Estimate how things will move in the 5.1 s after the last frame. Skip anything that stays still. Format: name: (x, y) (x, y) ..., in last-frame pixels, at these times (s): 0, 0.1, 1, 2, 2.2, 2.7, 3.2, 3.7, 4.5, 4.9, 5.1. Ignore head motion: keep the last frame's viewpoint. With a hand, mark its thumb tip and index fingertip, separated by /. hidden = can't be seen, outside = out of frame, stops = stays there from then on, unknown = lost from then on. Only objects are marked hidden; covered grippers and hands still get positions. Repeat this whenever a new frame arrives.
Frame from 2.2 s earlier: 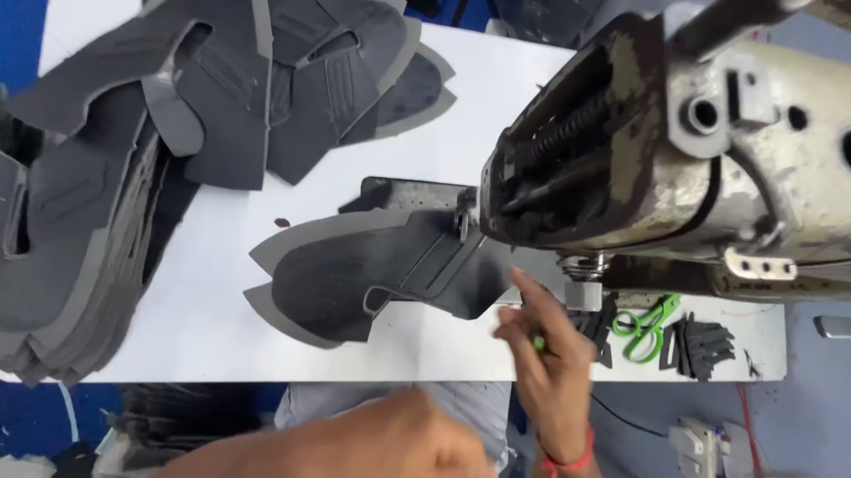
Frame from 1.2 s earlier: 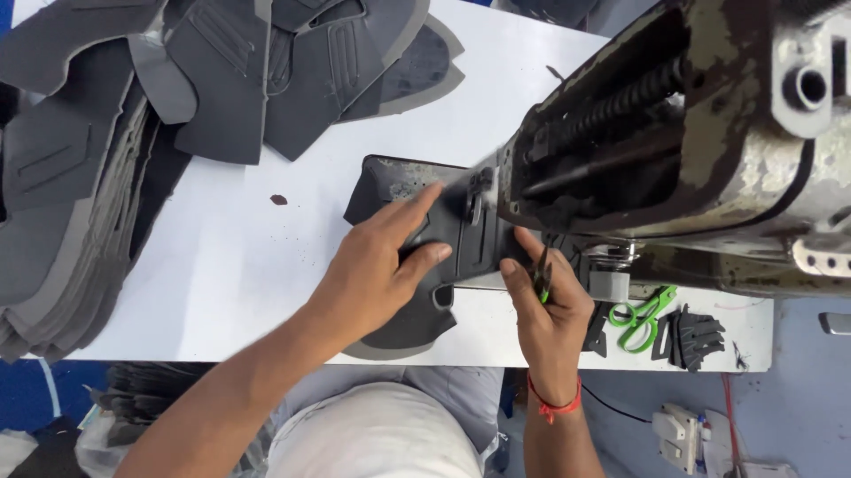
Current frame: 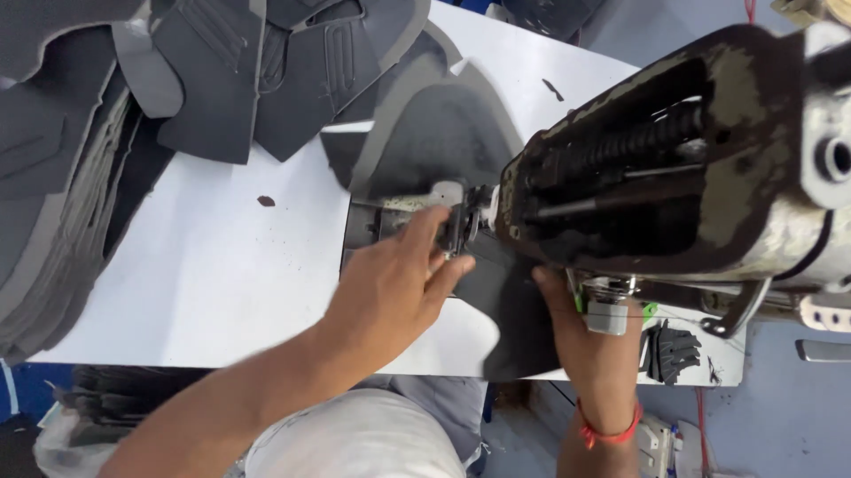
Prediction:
dark grey shoe upper: (472, 212) (479, 236) (472, 253) (498, 159) (486, 165) (470, 179) stops
dark grey shoe upper: (29, 173) (29, 173) (29, 173) (29, 173) (29, 173) outside outside outside (476, 421) (478, 416) (493, 420)
green-handled thread snips: (578, 292) (570, 310) (544, 300) (543, 253) (542, 247) (581, 241) (630, 234) (677, 352) (527, 400) (526, 401) (558, 394)
small black slotted patch: hidden hidden hidden hidden hidden hidden hidden (649, 298) (474, 359) stops
left hand: (462, 254)/(445, 225) (462, 272)/(447, 238) (441, 269)/(436, 197) (473, 184)/(483, 122) (454, 177)/(443, 100) outside outside outside/(70, 453) (451, 365)/(474, 329) (472, 369)/(472, 339) (470, 364)/(468, 342)
right hand: (539, 275)/(551, 258) (531, 290)/(549, 270) (511, 284)/(522, 260) (579, 252)/(578, 241) (530, 239)/(534, 233) (521, 219)/(517, 209) (623, 200)/(611, 228) (635, 324)/(645, 311) (484, 388)/(498, 359) (485, 390)/(500, 359) (523, 375)/(524, 356)

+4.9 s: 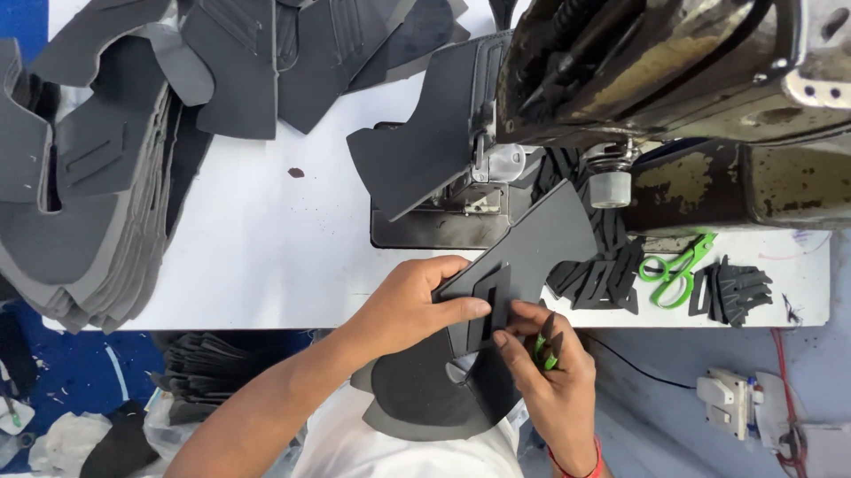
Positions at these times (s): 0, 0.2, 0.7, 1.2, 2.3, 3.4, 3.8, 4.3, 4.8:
dark grey shoe upper: (448, 110) (448, 110) (448, 110) (448, 110) (448, 110) (448, 110) (377, 102) (293, 91) (295, 25)
dark grey shoe upper: (472, 329) (478, 325) (479, 328) (475, 320) (424, 221) (435, 170) (456, 136) (461, 130) (443, 162)
green-handled thread snips: (547, 345) (582, 337) (572, 333) (539, 331) (524, 238) (528, 200) (657, 254) (483, 343) (495, 323)
small black slotted patch: (488, 307) (485, 303) (487, 305) (480, 299) (446, 202) (457, 138) (435, 100) (442, 97) (416, 150)
left hand: (482, 309)/(485, 285) (480, 305)/(481, 288) (483, 305)/(479, 286) (483, 292)/(470, 255) (457, 170)/(445, 171) (465, 165)/(468, 95) (466, 163)/(435, 113) (434, 133)/(415, 122) (358, 48)/(362, 5)
right hand: (504, 337)/(518, 306) (543, 321)/(544, 303) (539, 321)/(533, 307) (499, 327)/(501, 296) (476, 233)/(478, 207) (490, 184)/(511, 179) (629, 214)/(645, 219) (445, 342)/(451, 334) (463, 319)/(465, 316)

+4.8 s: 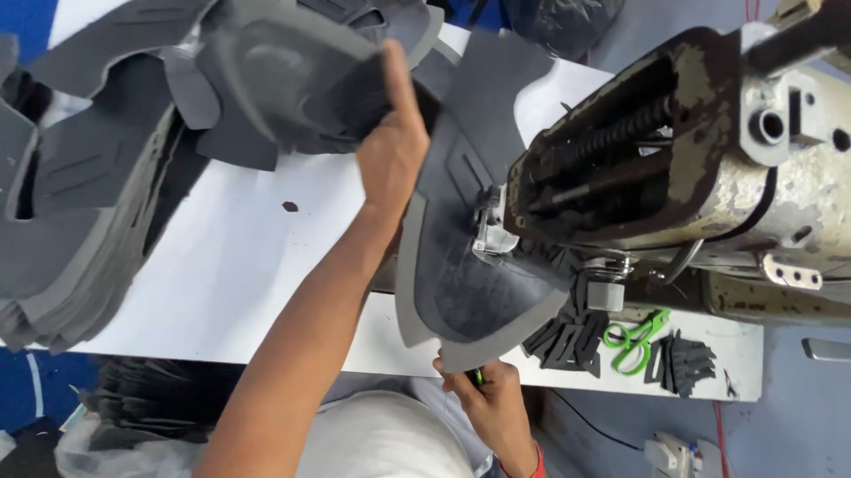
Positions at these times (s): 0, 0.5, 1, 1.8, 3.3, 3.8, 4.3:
dark grey shoe upper: (319, 86) (307, 100) (345, 105) (375, 17) hidden hidden hidden
dark grey shoe upper: (465, 219) (465, 219) (465, 219) (465, 219) (476, 239) (482, 215) (421, 229)
green-handled thread snips: (475, 374) (453, 344) (371, 264) (432, 372) (543, 277) (541, 272) (599, 327)
small black slotted patch: (468, 179) (468, 179) (468, 179) (468, 179) (455, 228) (475, 211) (456, 246)
loose pile of grey shoe uppers: (213, 73) (213, 73) (213, 73) outside hidden hidden hidden
left hand: (371, 104)/(384, 72) (364, 199)/(327, 170) (344, 245)/(330, 199) (347, 72)/(315, 15) (481, 251)/(471, 197) (481, 244)/(481, 156) (456, 293)/(442, 326)
right hand: (444, 368)/(445, 364) (452, 349)/(438, 346) (367, 238)/(362, 256) (409, 368)/(415, 356) (507, 263)/(511, 243) (507, 248)/(507, 238) (570, 295)/(582, 276)

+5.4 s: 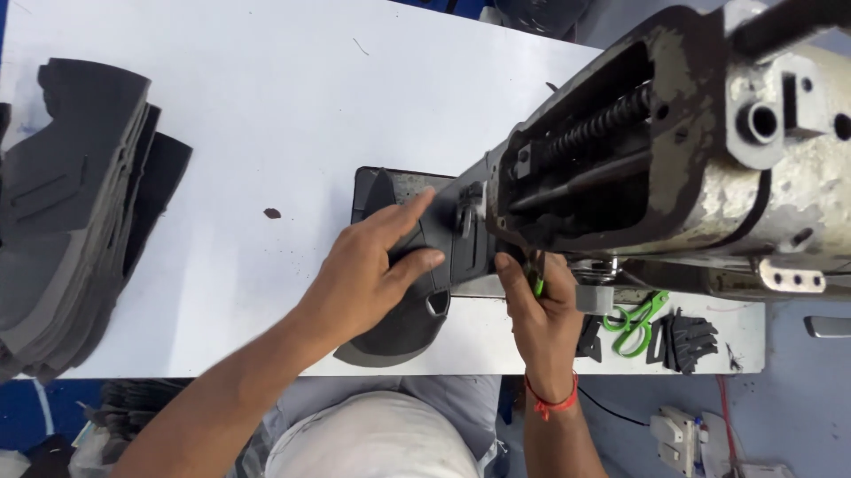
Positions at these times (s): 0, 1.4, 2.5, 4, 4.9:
dark grey shoe upper: (432, 266) (469, 224) (450, 216) (411, 179) (411, 179)
dark grey shoe upper: (37, 219) (37, 219) (37, 219) (37, 219) (53, 232)
green-handled thread snips: (539, 276) (567, 294) (536, 276) hidden (630, 316)
small black slotted patch: (467, 248) (488, 247) (466, 243) hidden (466, 164)
left hand: (445, 258)/(432, 187) (459, 265)/(444, 240) (443, 243)/(434, 171) unknown
right hand: (503, 261)/(503, 257) (528, 276)/(545, 248) (504, 255)/(505, 247) (544, 208)/(541, 194) (588, 298)/(591, 299)

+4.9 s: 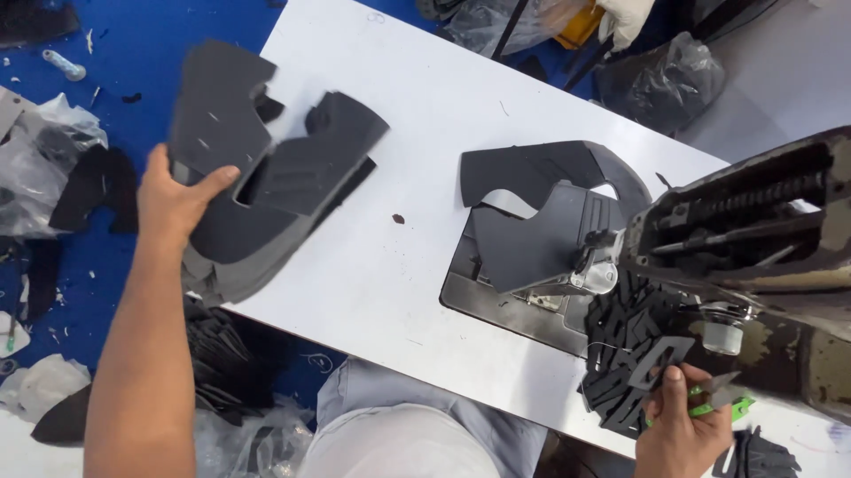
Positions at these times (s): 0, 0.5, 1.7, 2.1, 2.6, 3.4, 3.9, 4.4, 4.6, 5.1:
dark grey shoe upper: (253, 179) (257, 177) (575, 402) (536, 403) (537, 399) (533, 392) (521, 344) (516, 317) (524, 303) (525, 292)
green-handled thread snips: (718, 398) (710, 414) outside (608, 443) (641, 443) (593, 420) (589, 367) (595, 341) (607, 327) (612, 316)
small black slotted patch: (661, 362) (644, 376) outside (537, 383) (528, 378) (526, 374) (521, 335) (517, 313) (528, 299) (538, 290)
left hand: (233, 171)/(180, 147) (245, 179)/(165, 153) (592, 396)/(594, 340) (544, 376)/(566, 338) (550, 378)/(559, 349) (562, 373)/(569, 345) (565, 294)/(554, 293) (564, 266)/(551, 267) (575, 253)/(567, 254) (579, 265)/(563, 219)
right hand: (675, 370)/(677, 373) (657, 390)/(672, 380) outside (565, 418)/(577, 399) (611, 413)/(608, 396) (555, 408)/(561, 380) (547, 357)/(558, 327) (550, 329)/(558, 303) (564, 312)/(569, 288) (568, 300)/(594, 305)

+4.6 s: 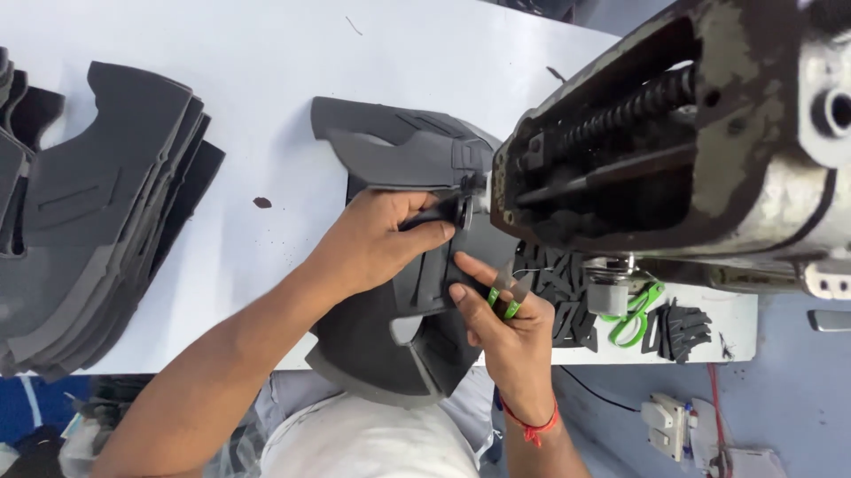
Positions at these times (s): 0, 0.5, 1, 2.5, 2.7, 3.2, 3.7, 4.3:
dark grey shoe upper: (406, 146) (406, 146) (406, 146) (368, 129) (341, 111) (263, 158) (270, 162) (354, 33)
dark grey shoe upper: (415, 295) (413, 282) (413, 252) (455, 220) (455, 220) (455, 220) (455, 220) (455, 241)
green-handled thread snips: (508, 295) (509, 286) (509, 262) hidden (439, 406) (377, 253) (369, 246) (494, 324)
small black slotted patch: (432, 268) (441, 255) (440, 214) (434, 192) (434, 192) (434, 192) (434, 192) hidden
left hand: (448, 233)/(444, 231) (457, 243)/(432, 184) (454, 232)/(441, 145) (358, 190)/(343, 180) (357, 199)/(352, 162) (322, 270)/(291, 178) (314, 270)/(302, 181) (434, 233)/(427, 153)
right hand: (460, 293)/(461, 261) (460, 280)/(488, 278) (468, 245)/(488, 248) unknown

